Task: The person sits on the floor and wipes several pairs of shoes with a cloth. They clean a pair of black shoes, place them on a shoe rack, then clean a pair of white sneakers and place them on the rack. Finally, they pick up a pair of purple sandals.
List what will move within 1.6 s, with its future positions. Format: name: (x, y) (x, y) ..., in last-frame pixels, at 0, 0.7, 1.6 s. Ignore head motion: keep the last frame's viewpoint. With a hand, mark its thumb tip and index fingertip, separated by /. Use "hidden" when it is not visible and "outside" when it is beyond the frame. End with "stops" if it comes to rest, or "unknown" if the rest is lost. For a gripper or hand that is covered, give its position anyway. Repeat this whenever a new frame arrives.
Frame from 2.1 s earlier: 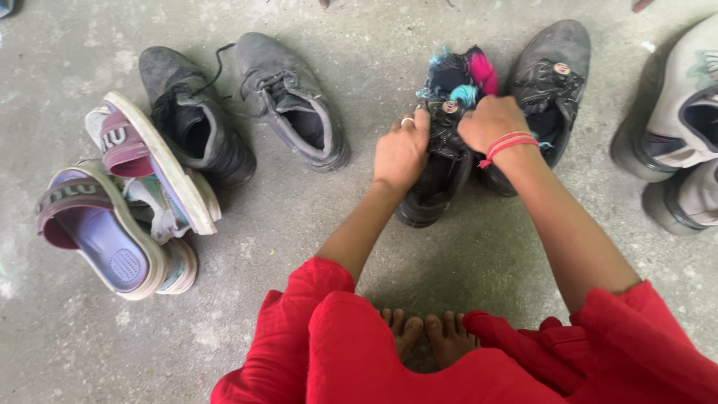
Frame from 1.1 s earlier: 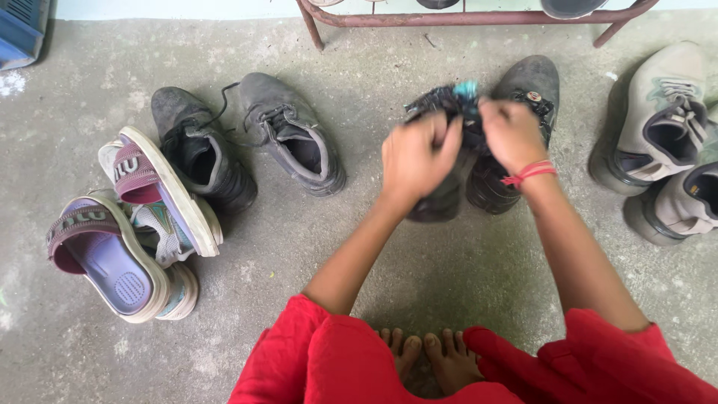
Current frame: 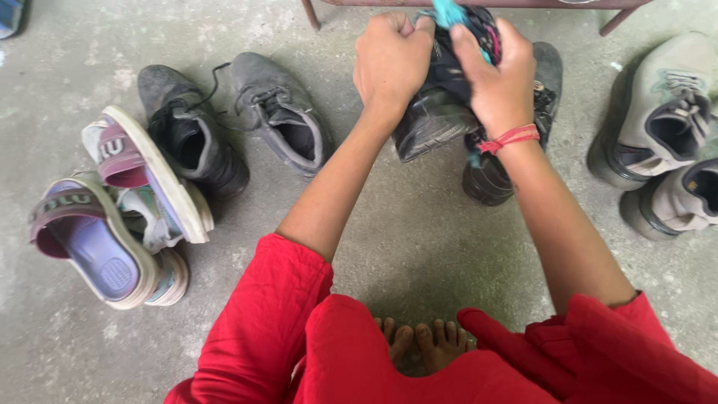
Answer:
black, pink and turquoise cloth: (469, 47) (473, 37) (459, 32)
left hand: (426, 22)/(413, 52) (428, 5)/(412, 26) (413, 12)/(403, 26)
right hand: (457, 39)/(463, 38) (457, 21)/(461, 26) (436, 19)/(457, 12)

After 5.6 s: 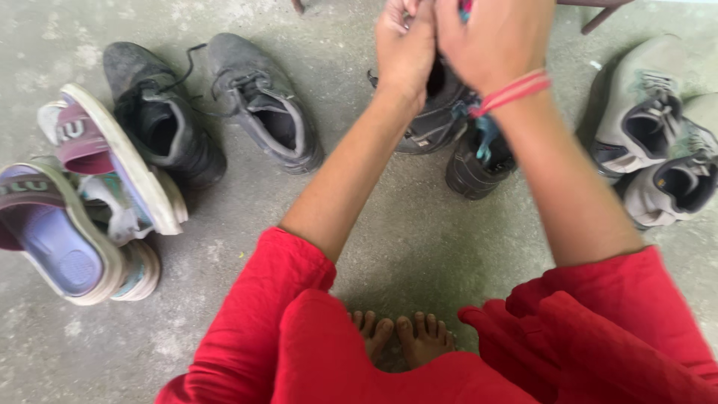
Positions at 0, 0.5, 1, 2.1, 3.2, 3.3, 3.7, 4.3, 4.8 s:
black leather shoe: (432, 99) (421, 98) (413, 117) (412, 105) (381, 152) (382, 151) (393, 146) (400, 148) (395, 141)
black, pink and turquoise cloth: hidden (425, 22) (460, 43) (499, 75) (424, 63) (414, 67) (420, 66) (435, 63) (423, 116)
left hand: outside/(424, 16) (413, 12)/outside (435, 7)/(426, 20) (445, 120)/(433, 98) (394, 96)/(386, 101) (386, 100)/(380, 99) (397, 103)/(381, 97) (414, 113)/(406, 89) (391, 119)/(390, 85)

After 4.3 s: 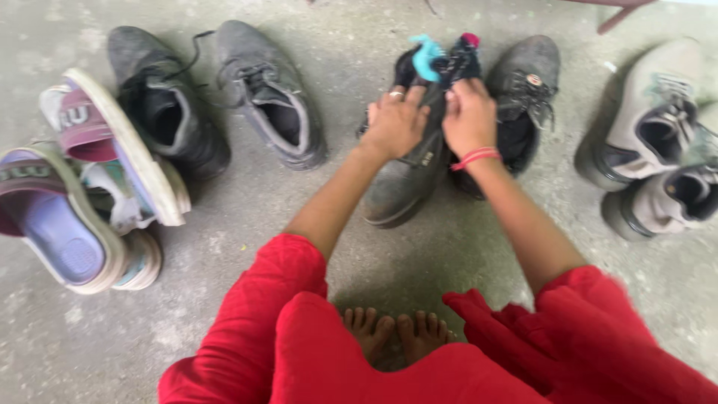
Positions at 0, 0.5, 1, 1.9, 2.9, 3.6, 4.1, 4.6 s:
black leather shoe: (408, 148) (403, 141) (404, 140) (403, 142) (407, 95) (413, 112) (420, 109) (431, 132)
black leather shoe: (516, 114) (516, 114) (516, 114) (516, 114) (516, 114) (516, 114) (527, 107) (540, 153)
black, pink and turquoise cloth: (449, 63) (440, 117) (439, 113) (424, 136) (500, 108) (499, 153) (470, 251) (470, 251)
left hand: (425, 113)/(417, 88) (400, 118)/(401, 83) (405, 128)/(403, 93) (411, 112)/(400, 98) (369, 54)/(373, 67) (421, 127)/(408, 130) (388, 197)/(393, 167) (431, 192)/(420, 153)
right hand: (452, 94)/(454, 94) (415, 144)/(432, 140) (417, 144)/(433, 132) (411, 170)/(425, 157) (511, 128)/(514, 122) (512, 152)/(503, 148) (474, 185)/(498, 154) (493, 161)/(516, 146)

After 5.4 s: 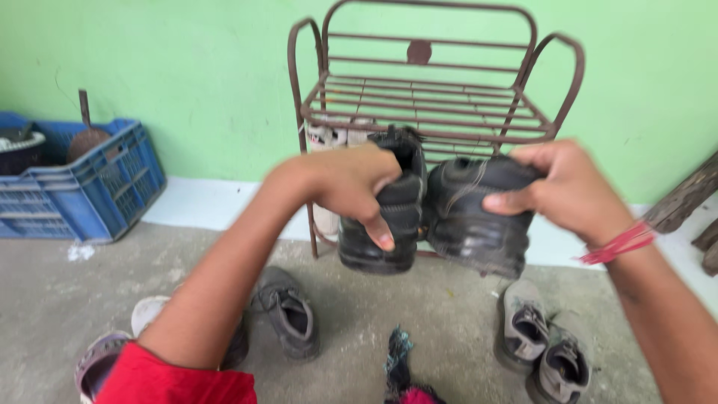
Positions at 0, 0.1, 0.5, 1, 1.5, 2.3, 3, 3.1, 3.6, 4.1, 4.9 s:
black leather shoe: (384, 204) (386, 162) (370, 49) (329, 71) (326, 74) (324, 70) (327, 71) (326, 73) (321, 75) hidden hidden
black leather shoe: (480, 213) (494, 171) (433, 67) (386, 64) (370, 70) (371, 71) (371, 73) (371, 75) (367, 75) hidden hidden
left hand: (381, 245)/(361, 195) (376, 205)/(356, 156) (360, 116)/(361, 79) (319, 112)/(321, 73) (327, 98)/(325, 49) (339, 108)/(294, 66) (346, 105)/(298, 67) (342, 107)/(298, 68) (315, 145)/(295, 102) (364, 298)/(361, 263) (419, 366)/(422, 335)
right hand: (492, 206)/(492, 182) (512, 167)/(514, 142) (428, 90)/(440, 67) (377, 87)/(385, 69) (363, 87)/(372, 48) (353, 106)/(405, 65) (355, 105)/(405, 67) (355, 106)/(404, 69) (357, 123)/(391, 88) (371, 266)/(361, 240) (418, 375)/(426, 332)

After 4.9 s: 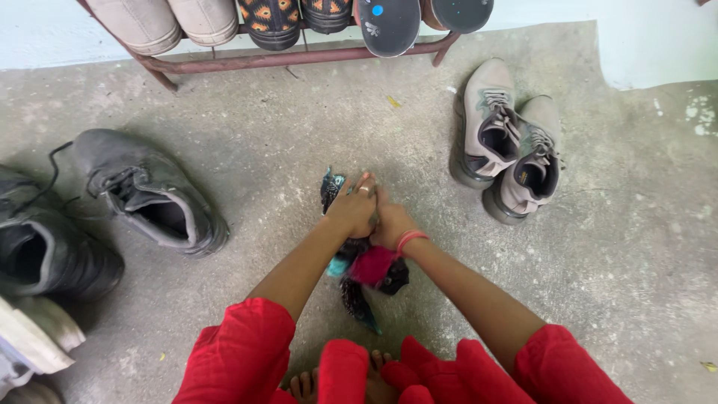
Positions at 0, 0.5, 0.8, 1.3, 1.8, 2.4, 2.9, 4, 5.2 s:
black, pink and turquoise cloth: (363, 258) (468, 205) (476, 214) (483, 219) (406, 236) (315, 289) (338, 150) (349, 133) (353, 172)
off-white sneaker: (487, 123) (487, 123) (493, 124) (494, 131) (383, 161) (281, 193) (274, 180) stops
off-white sneaker: (530, 163) (530, 163) (537, 152) (537, 162) (437, 170) (347, 180) (344, 189) stops
left hand: (374, 224)/(374, 187) (460, 179)/(462, 159) (453, 185)/(465, 147) (473, 169)/(484, 159) (360, 208)/(365, 185) (286, 224)/(293, 224) (338, 215)/(320, 175) (332, 205)/(325, 175) (329, 202)/(323, 175)
right hand: (374, 236)/(379, 184) (492, 178)/(503, 171) (489, 197)/(522, 174) (505, 202)/(514, 180) (409, 202)/(408, 179) (337, 237)/(330, 213) (406, 110)/(388, 104) (354, 158)/(362, 138) (367, 166)/(376, 168)

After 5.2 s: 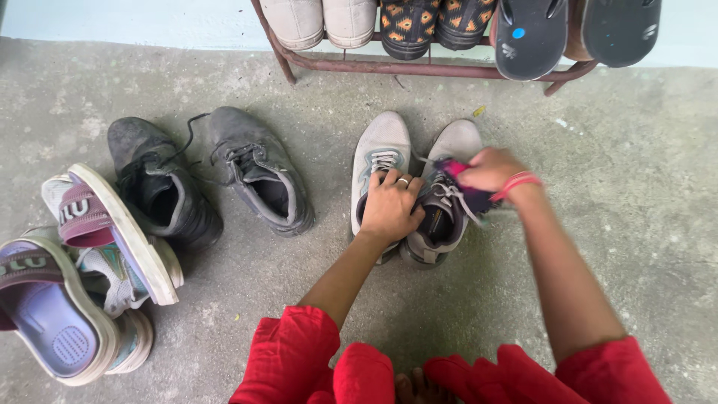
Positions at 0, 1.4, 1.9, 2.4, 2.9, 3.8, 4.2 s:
black, pink and turquoise cloth: (466, 183) (454, 157) (450, 138) (457, 158) (457, 147) (457, 172) (464, 162)
right hand: (462, 178)/(470, 181) (451, 177)/(451, 160) (434, 158)/(439, 131) (458, 165)/(455, 159) (452, 173)/(455, 152) (460, 189)/(470, 191) (460, 176)/(471, 175)

